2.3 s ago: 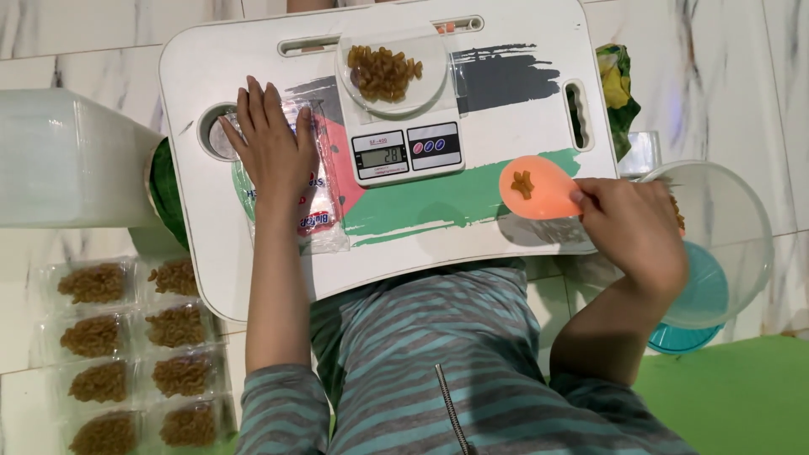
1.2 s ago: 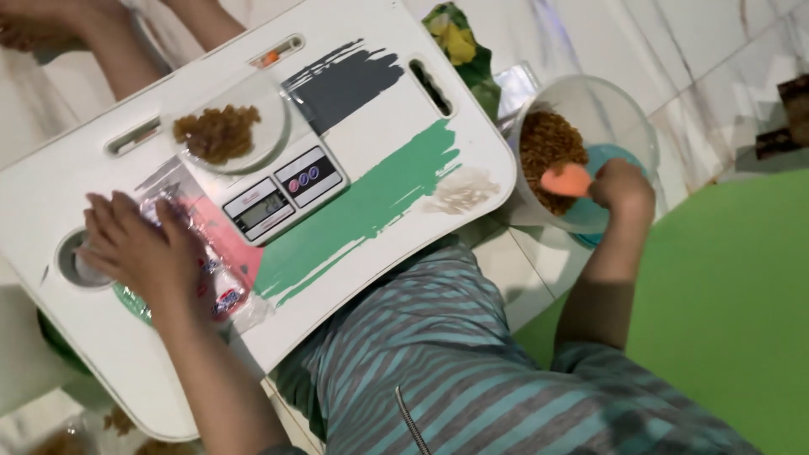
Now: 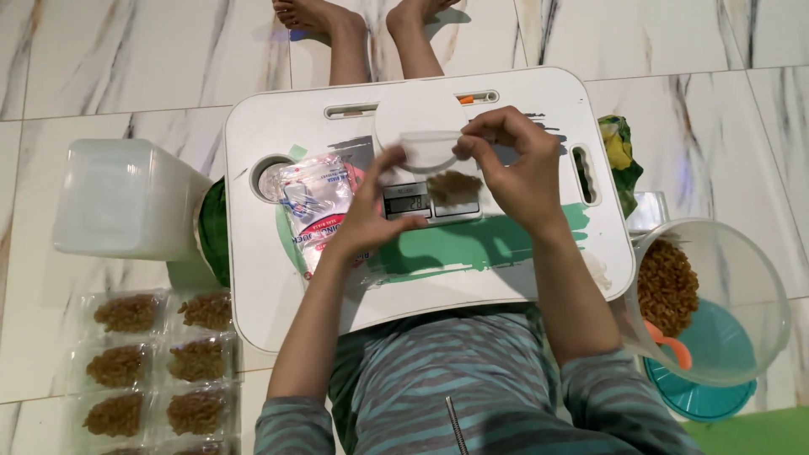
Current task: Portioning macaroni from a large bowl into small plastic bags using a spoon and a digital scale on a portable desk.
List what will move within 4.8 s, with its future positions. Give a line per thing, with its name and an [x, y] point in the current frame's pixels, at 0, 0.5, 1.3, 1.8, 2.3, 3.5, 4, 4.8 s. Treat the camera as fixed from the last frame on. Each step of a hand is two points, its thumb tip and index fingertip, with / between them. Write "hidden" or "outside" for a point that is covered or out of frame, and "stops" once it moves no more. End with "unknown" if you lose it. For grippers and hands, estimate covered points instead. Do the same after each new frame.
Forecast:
small clear bag of macaroni: [445, 177] [422, 166] [430, 176] [436, 180] [430, 193] [427, 196] [432, 211] [449, 194]
left hand: [433, 228]/[402, 150] [426, 209]/[413, 180] [423, 200]/[415, 201] [427, 202]/[416, 199] [423, 198]/[418, 195] [427, 200]/[419, 201] [422, 197]/[419, 208] [435, 225]/[433, 204]
right hand: [459, 136]/[464, 132] [427, 196]/[433, 182] [421, 207]/[439, 208] [429, 206]/[441, 206] [430, 201]/[448, 219] [426, 200]/[430, 203] [433, 190]/[437, 194] [475, 160]/[461, 174]

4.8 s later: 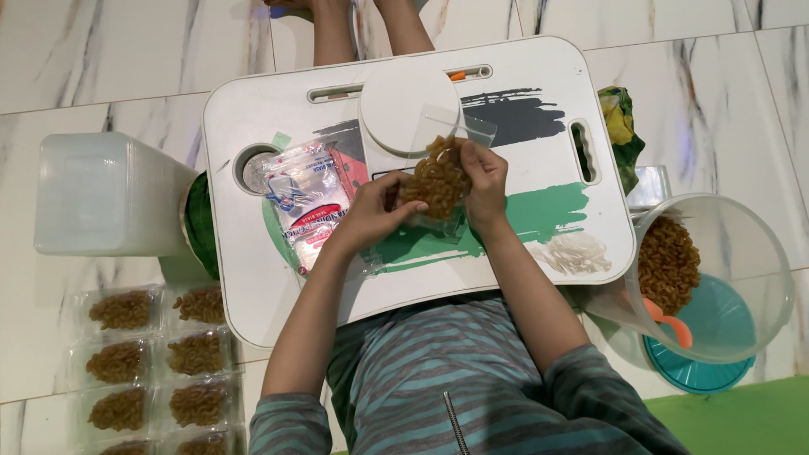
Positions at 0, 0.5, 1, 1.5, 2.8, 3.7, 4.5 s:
small clear bag of macaroni: [439, 177] [440, 175] [416, 147] [402, 137] [420, 156] [413, 187] [395, 158]
left hand: [425, 210]/[422, 188] [422, 203]/[420, 185] [405, 176]/[400, 161] [391, 164]/[389, 156] [411, 187]/[405, 170] [403, 176]/[404, 176] [383, 174]/[375, 155]
right hand: [464, 140]/[450, 155] [457, 143]/[445, 139] [414, 179]/[424, 177] [415, 184]/[418, 181] [421, 166]/[433, 182] [417, 181]/[426, 198] [431, 157]/[419, 154]

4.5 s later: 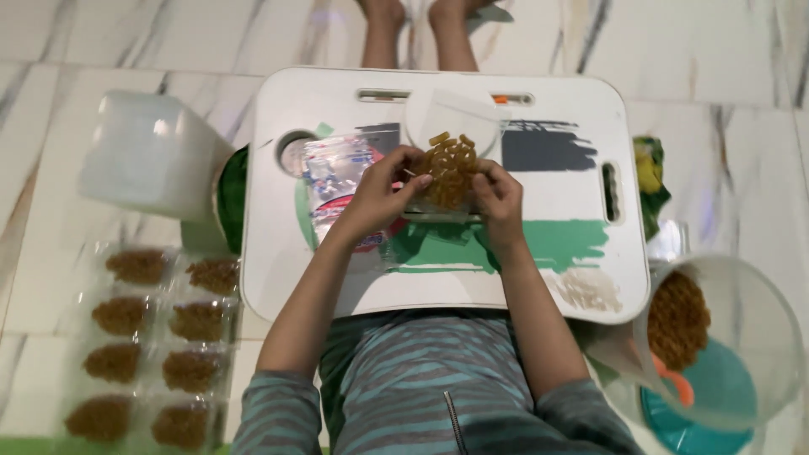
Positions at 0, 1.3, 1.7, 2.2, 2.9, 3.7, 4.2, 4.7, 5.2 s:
small clear bag of macaroni: [447, 166] [154, 429] [170, 421] [168, 427] [178, 423] stops
printed pack of plastic pouches: [339, 190] [339, 190] [339, 190] [339, 190] [339, 198] [348, 187] [350, 191] [359, 191] [359, 191]
left hand: [431, 178]/[427, 159] [145, 443]/outside [175, 417]/outside [186, 391]/[157, 402] [242, 255]/[204, 231] [352, 249]/[327, 215] [348, 248]/[332, 215] [385, 270]/[378, 253] [433, 260]/[424, 256]
right hand: [480, 172]/[467, 168] [477, 168]/[448, 158] [474, 169]/[445, 159] [460, 169]/[435, 161] [347, 261]/[330, 251] [360, 232]/[356, 228] [374, 250]/[362, 259] [485, 215]/[477, 211] [434, 273]/[439, 245]

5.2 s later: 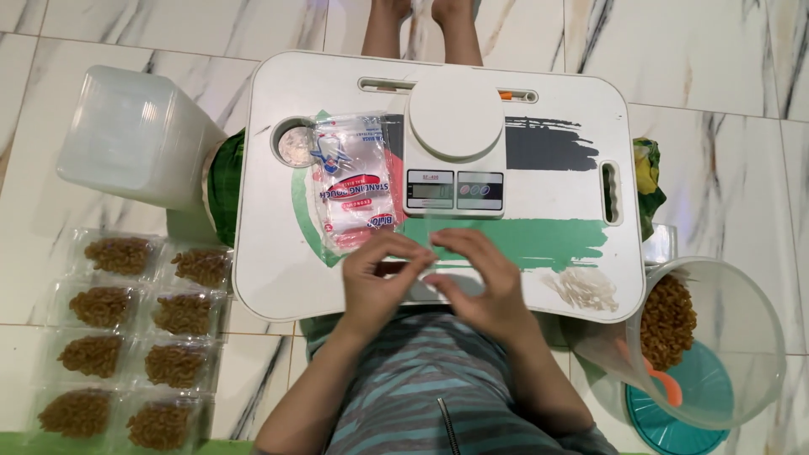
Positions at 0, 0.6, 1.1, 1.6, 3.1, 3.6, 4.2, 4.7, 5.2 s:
small clear plastic bag: [427, 246] [426, 257] [421, 254] [416, 247] [443, 244] [478, 194] [461, 198] [481, 241] [479, 250]
left hand: [430, 254]/[421, 250] [453, 281]/[446, 275] [451, 291]/[444, 287] [452, 292]/[445, 295] [455, 260]/[450, 263] [479, 233]/[468, 238] [488, 243]/[484, 246] [442, 207]/[419, 189] [426, 217]/[423, 215]
right hand: [431, 268]/[438, 239] [443, 287]/[441, 272] [443, 298]/[444, 281] [444, 309]/[444, 289] [450, 259]/[446, 245] [504, 215]/[510, 208] [467, 224]/[465, 191] [484, 277]/[499, 218] [485, 291]/[493, 234]

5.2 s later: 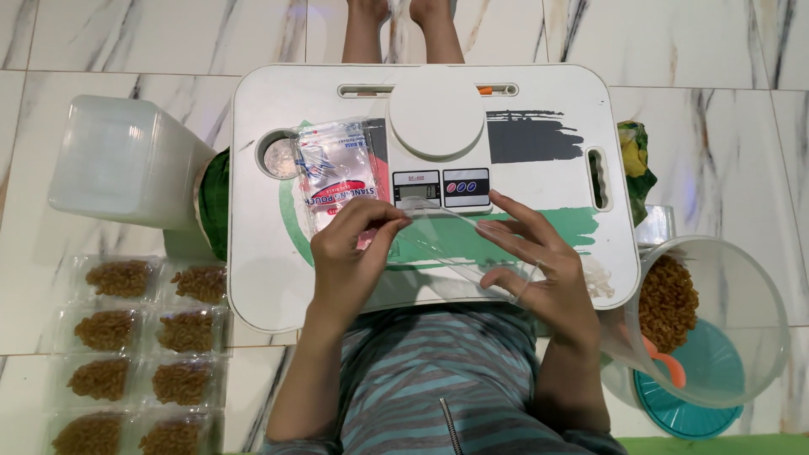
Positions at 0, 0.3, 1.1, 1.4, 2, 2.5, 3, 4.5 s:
orange plastic spoon: [662, 359] [662, 359] [662, 359] [662, 359] [662, 359] [662, 359] [662, 359] [657, 317]
small clear plastic bag: [461, 246] [462, 251] [464, 259] [460, 259] [451, 250] [466, 249] [504, 262] [460, 266]
left hand: [406, 218]/[402, 216] [406, 234]/[403, 230] [397, 256]/[406, 258] [391, 251]/[395, 251] [394, 233]/[391, 233] [412, 236]/[394, 201] [495, 276]/[517, 238] [454, 275]/[464, 227]
right hand: [471, 287]/[475, 229] [483, 293]/[482, 234] [495, 312]/[475, 243] [497, 315]/[474, 243] [471, 292]/[466, 234] [472, 278]/[475, 225] [515, 276]/[507, 253] [662, 340]/[665, 343]

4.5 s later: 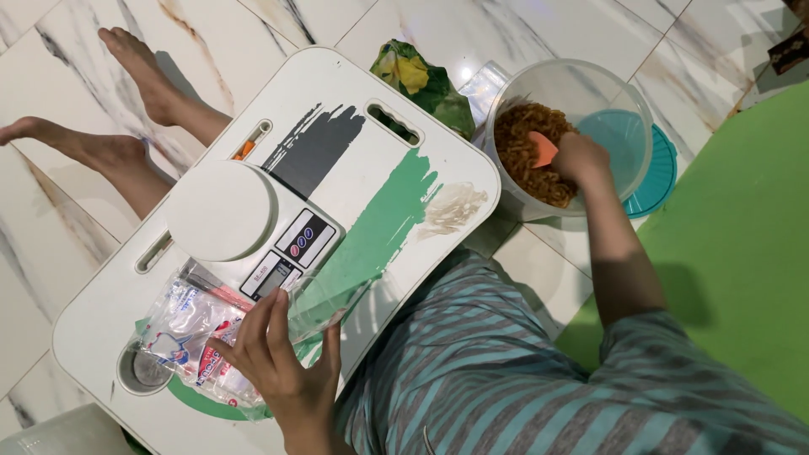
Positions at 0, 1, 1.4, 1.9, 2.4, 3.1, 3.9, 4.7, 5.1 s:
orange plastic spoon: [546, 150] [535, 155] [527, 148] [515, 140] [314, 237] [291, 247] [354, 193] [388, 212] [390, 209]
small clear plastic bag: [322, 316] [327, 310] [321, 319] [307, 306] [285, 302] [275, 301] [187, 250] [181, 222] [181, 222]
left hand: [333, 320]/[284, 295] [336, 316]/[278, 296] [345, 324]/[281, 296] [336, 308]/[280, 276] [328, 285]/[257, 254] [326, 283]/[254, 251] [266, 227]/[203, 183] [243, 374]/[234, 330] [219, 418]/[231, 369]
right hand: [565, 163]/[571, 162] [563, 167]/[562, 166] [565, 160]/[556, 170] [566, 135]/[556, 139] [365, 195]/[357, 190] [335, 200]/[338, 204] [405, 169]/[397, 170] [431, 193]/[426, 190] [436, 191]/[428, 190]

